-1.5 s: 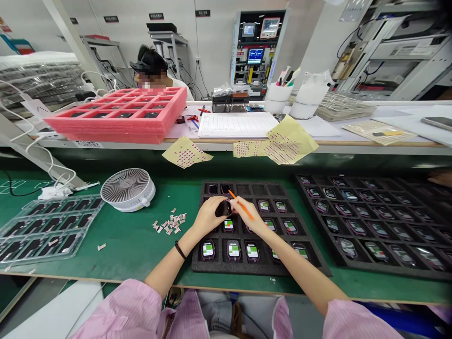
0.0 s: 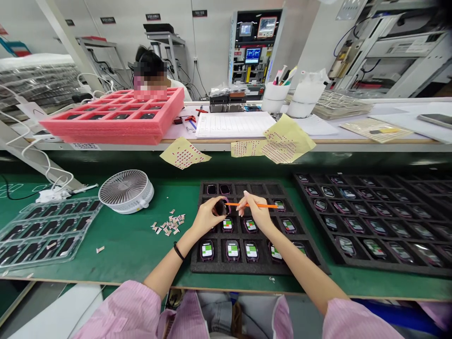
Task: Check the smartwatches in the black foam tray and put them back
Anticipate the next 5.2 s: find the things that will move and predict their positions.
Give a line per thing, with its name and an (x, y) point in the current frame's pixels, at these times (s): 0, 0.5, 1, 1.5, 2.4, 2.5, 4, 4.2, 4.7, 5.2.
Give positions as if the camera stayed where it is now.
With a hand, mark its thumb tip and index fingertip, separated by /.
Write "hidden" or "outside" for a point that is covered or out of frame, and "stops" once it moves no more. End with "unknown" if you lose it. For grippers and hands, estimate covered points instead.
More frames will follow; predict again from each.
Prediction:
smartwatch with dark screen: (221, 208) (244, 187) (265, 185) (262, 188) (262, 188) (262, 188) (262, 188) (262, 188) hidden hidden
orange stick tool: (252, 205) (288, 184) (289, 184) hidden hidden hidden hidden hidden hidden hidden
smartwatch with green and white screen: (263, 203) (263, 203) (263, 203) (263, 203) (255, 194) (253, 192) (243, 185) (244, 188) (243, 191) (243, 193)
smartwatch with green and white screen: (279, 204) (279, 204) (279, 204) (279, 204) (283, 198) (284, 195) (271, 191) (268, 190) (262, 193) (262, 192)
left hand: (225, 214)/(226, 199) (242, 196)/(242, 186) (266, 191)/(261, 181) (263, 206)/(263, 200) (258, 196)/(252, 188) (253, 190)/(250, 187) (244, 189)/(243, 182) (248, 196)/(244, 185) (248, 194)/(243, 186) (243, 187)/(243, 186)
right hand: (246, 192)/(240, 209) (288, 172)/(277, 182) (293, 171)/(276, 178) unknown

